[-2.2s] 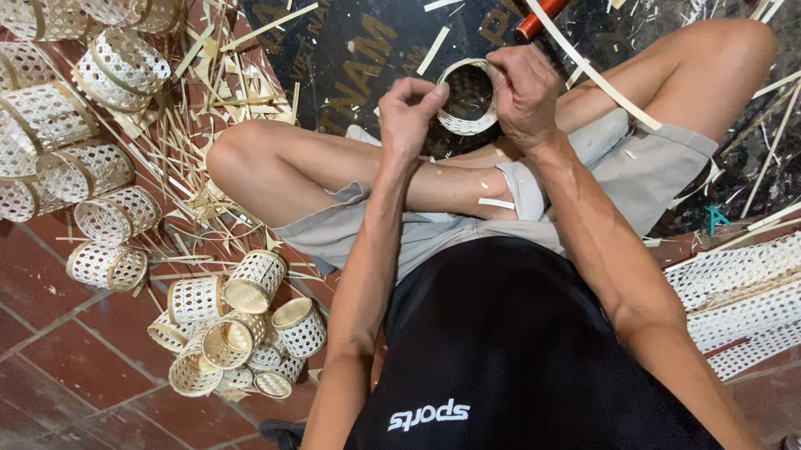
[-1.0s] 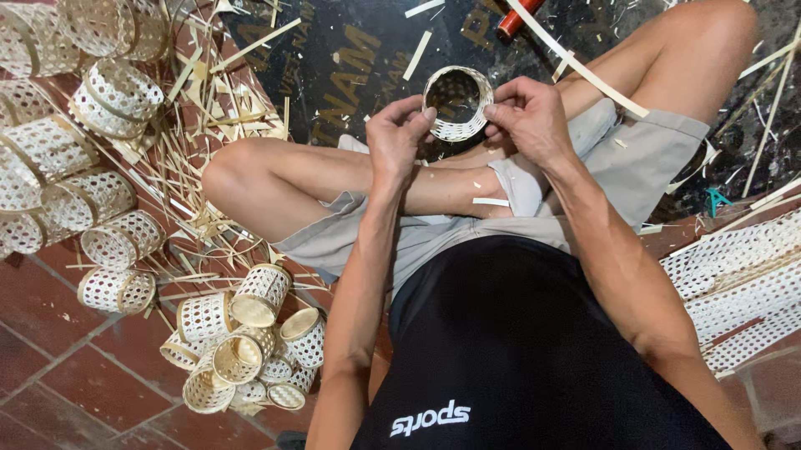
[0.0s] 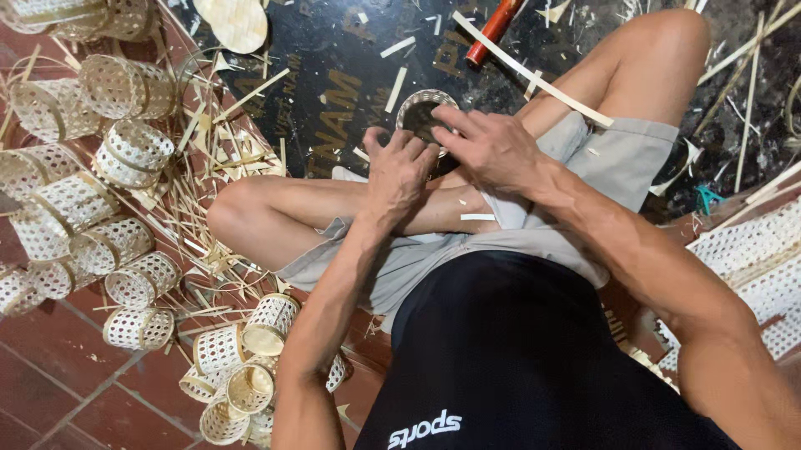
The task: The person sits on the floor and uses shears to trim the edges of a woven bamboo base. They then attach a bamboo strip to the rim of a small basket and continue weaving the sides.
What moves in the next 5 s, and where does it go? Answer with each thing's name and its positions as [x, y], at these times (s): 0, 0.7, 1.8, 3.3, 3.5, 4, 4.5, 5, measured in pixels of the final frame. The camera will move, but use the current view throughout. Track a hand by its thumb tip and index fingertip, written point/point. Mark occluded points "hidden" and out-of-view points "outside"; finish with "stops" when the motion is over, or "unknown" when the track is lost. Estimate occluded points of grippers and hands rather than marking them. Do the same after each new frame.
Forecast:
small woven bamboo basket: [427, 122] [446, 197] [438, 164] [407, 154] [391, 104] [419, 101] stops
long flat bamboo strip: [531, 76] [531, 76] [531, 76] [531, 76] [513, 64] [584, 32] [452, 145] [525, 156]
left hand: [438, 174]/[434, 153] [421, 199]/[422, 194] [420, 192]/[424, 183] [400, 191]/[394, 186] [413, 145]/[411, 138] [413, 142]/[407, 122] [378, 114]/[398, 95] [400, 191]/[426, 187]
right hand: [464, 149]/[449, 133] [460, 186]/[453, 172] [441, 194]/[441, 136] [477, 164]/[490, 120] [545, 124]/[557, 103] [591, 96]/[598, 77] [552, 160]/[546, 154] [594, 118]/[575, 110]

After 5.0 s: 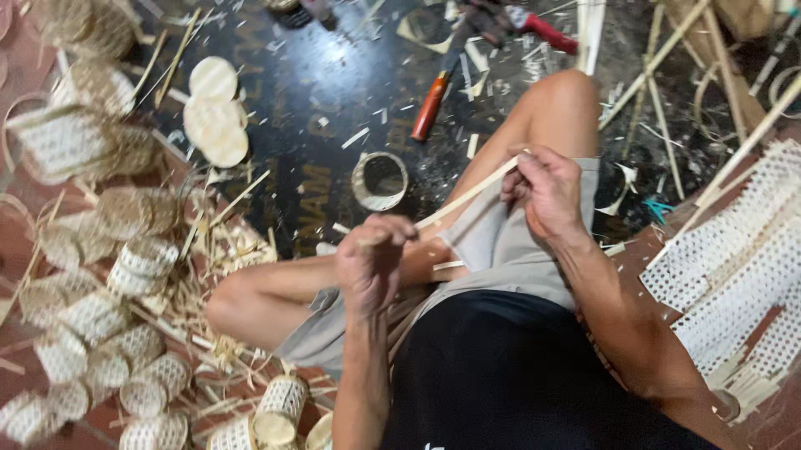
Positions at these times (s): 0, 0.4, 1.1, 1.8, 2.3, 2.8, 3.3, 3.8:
long flat bamboo strip: [463, 200] [433, 231] [347, 218] [354, 225] [344, 236] [395, 201] [305, 220] [356, 233]
dark-handled shears: [486, 20] [486, 20] [467, 13] [398, 217] [403, 225] [479, 174] [444, 197] [399, 219]
left hand: [362, 248]/[384, 241] [345, 292]/[363, 296] [348, 225]/[354, 211] [358, 225]/[365, 219] [332, 255]/[330, 245] [291, 253]/[296, 241] [309, 231]/[307, 213] [361, 230]/[362, 225]
right hand: [523, 157]/[508, 154] [476, 145]/[478, 150] [467, 36]/[472, 28] [445, 223]/[434, 219] [437, 240]/[435, 236] [481, 208]/[479, 201] [462, 209]/[447, 189] [447, 222]/[439, 219]

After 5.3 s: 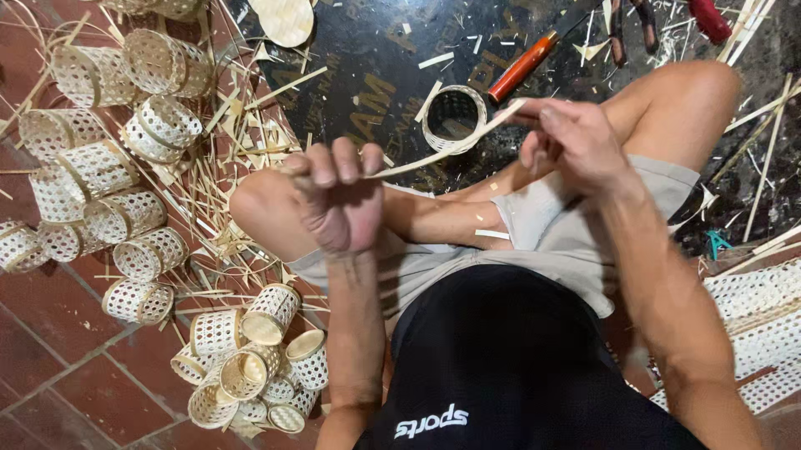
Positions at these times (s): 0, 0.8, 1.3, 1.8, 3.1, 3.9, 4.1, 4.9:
small woven bamboo basket: [454, 119] [454, 119] [454, 119] [451, 113] [464, 203] [448, 267] [441, 256] [426, 238]
long flat bamboo strip: [438, 155] [464, 157] [453, 89] [449, 83] [464, 165] [447, 208] [448, 196] [428, 195]
left hand: [298, 189]/[301, 180] [424, 211]/[427, 204] [448, 174]/[453, 160] [446, 170]/[449, 157] [455, 254]/[462, 228] [436, 330]/[449, 297] [438, 315]/[440, 286] [428, 278]/[426, 272]
right hand: [541, 112]/[516, 112] [519, 160]/[506, 152] [482, 161]/[475, 151] [468, 145]/[471, 138] [510, 231]/[501, 220] [514, 306]/[490, 282] [508, 287]/[498, 269] [476, 262]/[462, 253]

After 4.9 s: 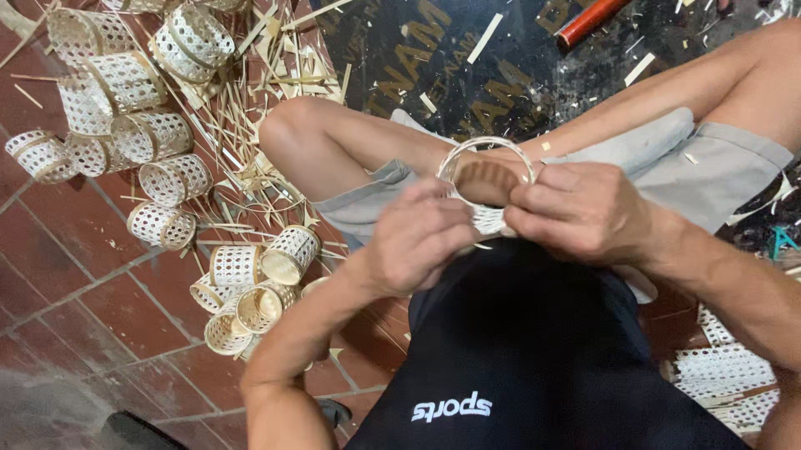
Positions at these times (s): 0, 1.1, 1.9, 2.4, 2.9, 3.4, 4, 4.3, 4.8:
small woven bamboo basket: [486, 185] [482, 197] [474, 174] [476, 220] [474, 220] [465, 211] [443, 198] [429, 200] [428, 201]
long flat bamboo strip: [486, 140] [481, 163] [469, 145] [468, 185] [464, 184] [459, 177] [432, 147] [422, 153] [419, 155]
left hand: [472, 236]/[473, 228] [477, 251]/[491, 229] [465, 209]/[470, 183] [452, 233]/[473, 215] [461, 245]/[472, 223] [465, 261]/[471, 244] [442, 238]/[438, 225] [442, 238]/[432, 229] [431, 269]/[446, 236]
right hand: [525, 225]/[512, 213] [516, 230]/[509, 228] [501, 202]/[515, 190] [495, 230]/[495, 216] [490, 233]/[491, 227] [498, 262]/[502, 238] [486, 216]/[503, 200] [472, 225]/[494, 202] [476, 246]/[504, 225]

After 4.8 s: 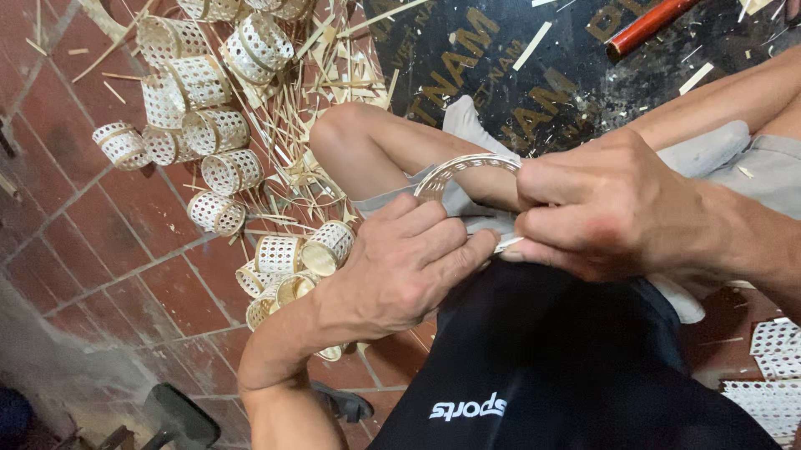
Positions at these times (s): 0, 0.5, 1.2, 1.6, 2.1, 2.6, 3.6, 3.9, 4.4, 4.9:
small woven bamboo basket: [473, 202] [506, 210] [513, 234] [516, 231] [550, 157] [555, 159] [571, 184] [571, 181] [562, 181] [560, 167]
left hand: [469, 269]/[487, 237] [491, 237]/[494, 214] [500, 239]/[517, 216] [503, 242]/[513, 222] [501, 184]/[491, 151] [536, 119]/[531, 115] [547, 198]/[546, 165] [543, 180]/[544, 148] [533, 201]/[528, 165] [529, 159]/[536, 128]
right hand: [516, 250]/[546, 231] [535, 223]/[530, 212] [555, 248]/[550, 229] [552, 244]/[547, 230] [540, 207]/[536, 197] [588, 130]/[587, 114] [589, 181]/[610, 163] [585, 165]/[606, 153] [602, 186]/[612, 184] [589, 191]/[608, 172]

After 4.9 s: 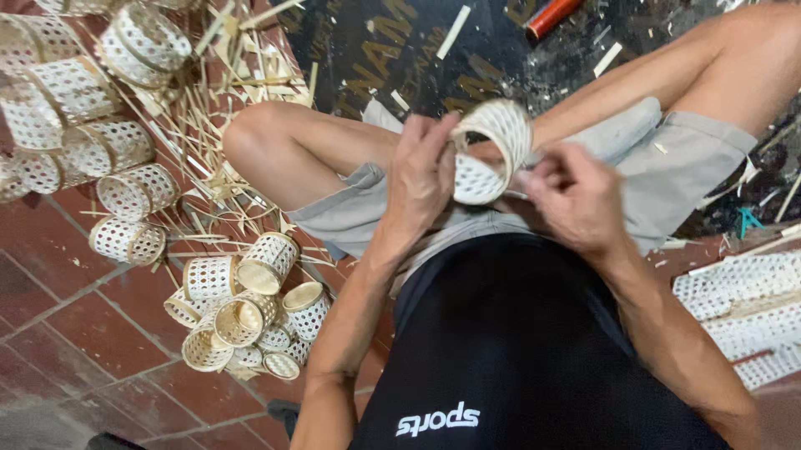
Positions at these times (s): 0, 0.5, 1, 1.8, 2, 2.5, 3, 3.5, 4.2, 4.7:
small woven bamboo basket: [488, 151] [480, 171] [483, 153] [484, 137] [482, 140] [481, 187] [484, 177] [485, 181] [492, 169] [489, 170]
left hand: [458, 146]/[461, 114] [466, 152]/[465, 134] [466, 148]/[462, 133] [466, 109]/[460, 101] [461, 130]/[454, 115] [468, 170]/[465, 153] [462, 182]/[454, 146] [451, 176]/[452, 157] [463, 157]/[462, 129] [452, 188]/[449, 167]
right hand: [518, 172]/[533, 152] [485, 153]/[493, 135] [487, 130]/[495, 120] [498, 99]/[501, 90] [511, 110]/[506, 92] [509, 180]/[510, 156] [521, 173]/[516, 159] [518, 177]/[531, 159] [504, 145]/[512, 122] [528, 179]/[531, 159]

